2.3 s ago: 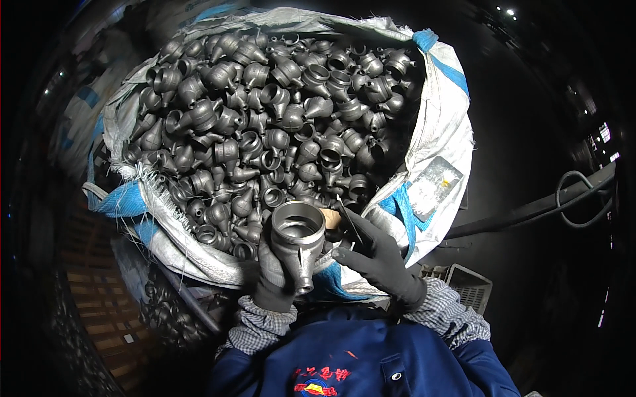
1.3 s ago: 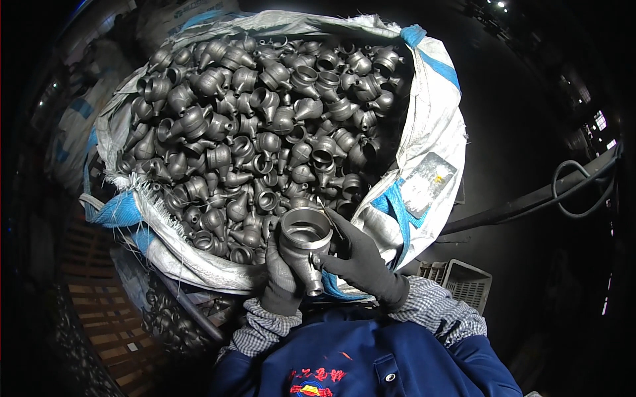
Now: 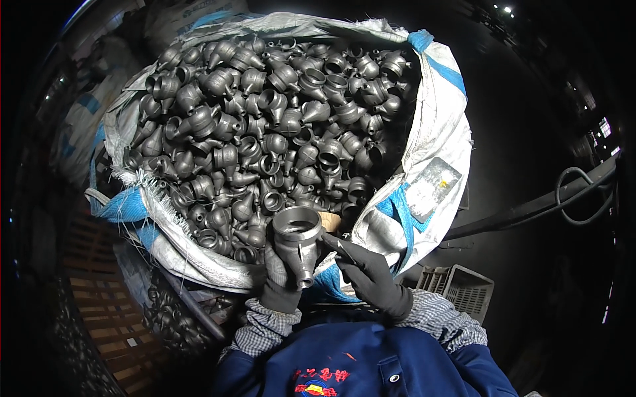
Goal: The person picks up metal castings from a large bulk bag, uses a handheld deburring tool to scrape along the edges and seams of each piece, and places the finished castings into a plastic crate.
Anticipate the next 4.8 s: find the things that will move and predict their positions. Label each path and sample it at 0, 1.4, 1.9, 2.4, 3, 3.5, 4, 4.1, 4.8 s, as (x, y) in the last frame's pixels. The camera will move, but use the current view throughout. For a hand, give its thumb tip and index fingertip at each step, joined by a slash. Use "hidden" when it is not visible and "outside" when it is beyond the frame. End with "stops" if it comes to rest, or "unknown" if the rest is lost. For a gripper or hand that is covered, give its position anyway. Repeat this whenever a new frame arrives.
grey metal valve casting: (297, 242) (309, 239) (313, 236) (317, 232) (320, 229) (323, 234) (315, 250) (299, 257) (160, 335)
thin metal deburring tool: (336, 248) (366, 232) (370, 236) (374, 231) (380, 227) (373, 232) (368, 234) (345, 247) (308, 251)
left hand: (267, 226)/(298, 216) (275, 228)/(274, 213) (280, 230)/(277, 215) (278, 231)/(279, 215) (288, 239)/(285, 216) (293, 239)/(288, 209) (283, 248)/(280, 227) (265, 257)/(267, 231) (141, 325)/(148, 321)
right hand: (340, 270)/(329, 239) (351, 250)/(341, 242) (351, 252)/(345, 236) (354, 248)/(348, 234) (358, 242)/(352, 232) (364, 241)/(359, 259) (356, 242)/(351, 257) (340, 250)/(338, 271) (315, 268)/(302, 266)

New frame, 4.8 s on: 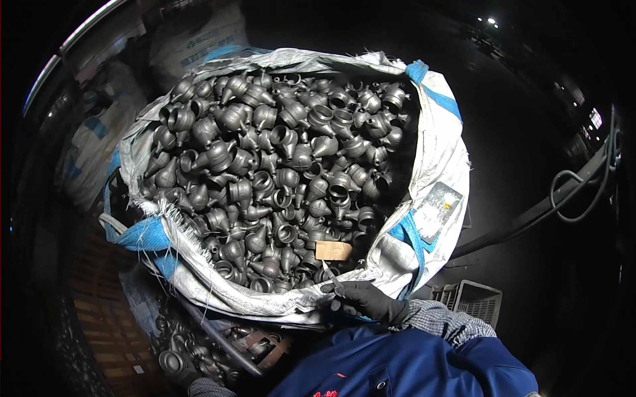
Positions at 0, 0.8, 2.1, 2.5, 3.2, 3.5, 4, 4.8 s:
grey metal valve casting: hidden hidden (322, 237) (315, 257) (310, 266) (309, 269) (311, 274) (311, 276)
thin metal deburring tool: (331, 276) (378, 268) (359, 240) (361, 251) (353, 263) (345, 270) (337, 275) (337, 280)
left hand: (154, 351)/(161, 348) (317, 195)/(322, 197) (285, 236)/(309, 228) (287, 258)/(287, 240) (280, 252)/(287, 239) (281, 248)/(286, 235) (286, 247)/(293, 238) (286, 247)/(295, 238)
right hand: (339, 291)/(325, 290) (381, 277)/(367, 279) (358, 256)/(345, 268) (350, 276)/(341, 269) (340, 289)/(335, 284) (347, 288)/(339, 279) (363, 290)/(350, 269) (372, 292)/(349, 273)

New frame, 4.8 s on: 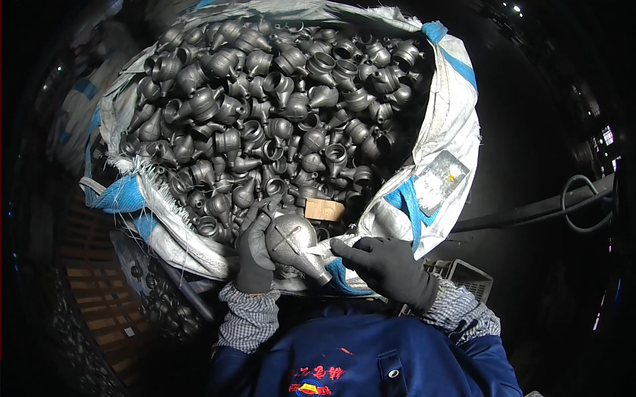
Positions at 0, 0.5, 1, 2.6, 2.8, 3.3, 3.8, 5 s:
grey metal valve casting: (293, 242) (293, 243) (305, 247) (298, 241) (298, 243) (297, 234) (312, 231) (310, 237)
thin metal deburring tool: (320, 250) (322, 251) (320, 222) (345, 244) (348, 230) (341, 245) (365, 230) (359, 229)
left hand: (266, 208)/(277, 197) (268, 209)/(280, 200) (281, 211)/(292, 199) (274, 207)/(286, 197) (275, 206)/(287, 198) (264, 208)/(272, 195) (267, 218)/(283, 200) (277, 217)/(282, 202)
right hand: (359, 267)/(334, 244) (357, 267)/(337, 243) (317, 257)/(317, 214) (337, 255)/(321, 229) (331, 256)/(332, 212) (334, 263)/(331, 238) (350, 250)/(343, 233) (350, 246)/(340, 257)

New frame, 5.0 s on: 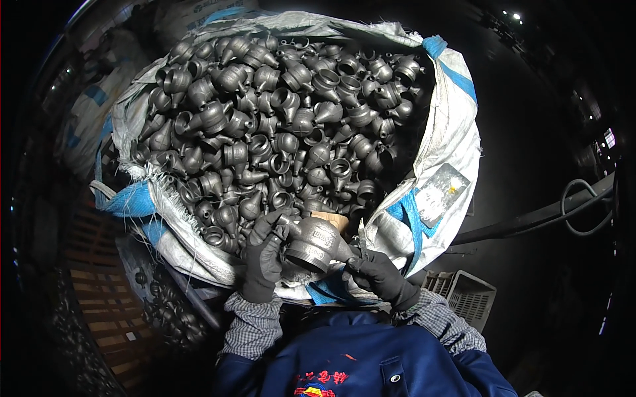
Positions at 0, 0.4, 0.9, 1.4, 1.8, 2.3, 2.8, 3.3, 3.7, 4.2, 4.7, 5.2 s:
grey metal valve casting: (315, 246) (305, 243) (246, 239) (154, 328) hidden hidden hidden hidden hidden hidden hidden hidden
grey metal valve casting: hidden hidden hidden hidden hidden hidden (372, 162) (344, 212) (315, 224) (296, 240) (301, 246) (310, 251)
thin metal deburring tool: (362, 239) (357, 239) (342, 241) (336, 254) (346, 252) (401, 252) (417, 233) (402, 195) (375, 196) (319, 260) (333, 251) (332, 253)
left hand: (283, 226)/(288, 212) (269, 223)/(287, 214) (208, 238)/(234, 221) (151, 321)/(148, 319) (162, 229)/(166, 215) (383, 165)/(383, 160) (367, 165)/(367, 159) (317, 209)/(322, 203) (271, 221)/(289, 213) (267, 236)/(292, 224) (269, 247)/(301, 234) (274, 251)/(305, 240)
right hand: (353, 255)/(343, 266) (350, 256)/(347, 283) (342, 263)/(324, 256) (340, 274)/(325, 273) (349, 266)/(332, 266) (402, 257)/(384, 257) (420, 241)/(404, 240) (394, 206)/(384, 201) (350, 218)/(345, 219) (318, 284)/(312, 253) (350, 273)/(342, 248) (357, 273)/(346, 247)

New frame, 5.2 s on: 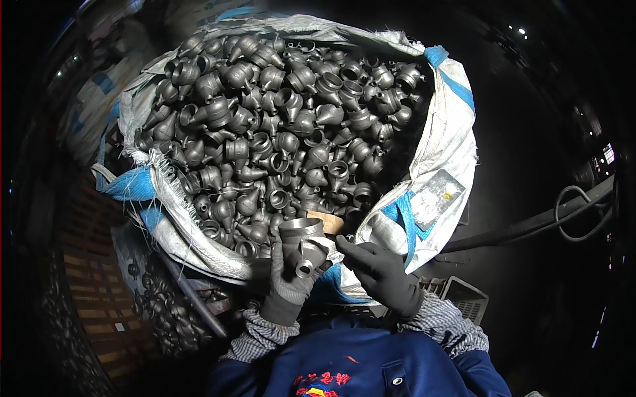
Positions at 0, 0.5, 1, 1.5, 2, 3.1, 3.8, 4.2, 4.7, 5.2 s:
grey metal valve casting: (304, 246) (309, 248) (307, 250) (308, 251) (310, 253) (328, 252) (329, 254) (329, 256) (332, 258) (327, 256)
thin metal deburring tool: (326, 245) (332, 243) (333, 245) (333, 247) (334, 248) (356, 230) (353, 233) (360, 226) (356, 232) (354, 233)
left hand: (268, 244)/(299, 235) (283, 251)/(297, 240) (295, 257)/(293, 239) (289, 257)/(295, 240) (271, 246)/(305, 241) (294, 249)/(320, 244) (297, 250)/(308, 234) (299, 252)/(326, 241) (300, 252)/(323, 245) (293, 248)/(324, 249)
right hand: (350, 267)/(340, 239) (356, 263)/(345, 237) (355, 268)/(346, 243) (360, 269)/(350, 243) (363, 270)/(352, 244) (345, 257)/(360, 219) (344, 258)/(344, 233) (350, 255)/(347, 246) (348, 259)/(345, 237) (344, 258)/(349, 232)

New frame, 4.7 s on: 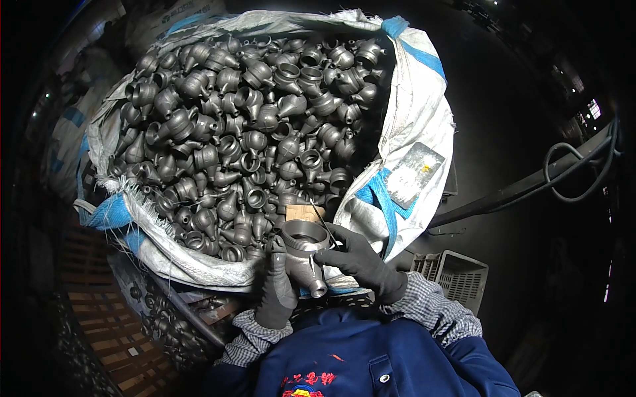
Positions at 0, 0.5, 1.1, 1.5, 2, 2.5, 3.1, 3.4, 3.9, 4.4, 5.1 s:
grey metal valve casting: (305, 253) (300, 252) (299, 256) (289, 249) (294, 241) (298, 239) (293, 248) (276, 257) (162, 296) hidden hidden
thin metal deburring tool: (324, 223) (324, 224) (330, 215) (335, 229) (333, 250) (350, 230) (338, 231) (320, 238) (312, 245) (309, 258) (351, 249)
left hand: (271, 252)/(296, 240) (265, 249)/(299, 244) (270, 242)/(313, 237) (258, 241)/(294, 231) (263, 239)/(271, 225) (262, 240)/(264, 228) (252, 243)/(258, 234) (240, 246)/(247, 234) (139, 302)/(145, 288) (132, 321)/(134, 313) (342, 193)/(333, 172)
right hand: (318, 253)/(315, 230) (314, 252)/(320, 224) (320, 242)/(315, 228) (325, 253)/(318, 243) (319, 267)/(319, 240) (339, 242)/(328, 234) (334, 242)/(329, 259) (323, 241)/(307, 274) (323, 260)/(308, 260) (319, 268)/(306, 266) (355, 253)/(338, 254)

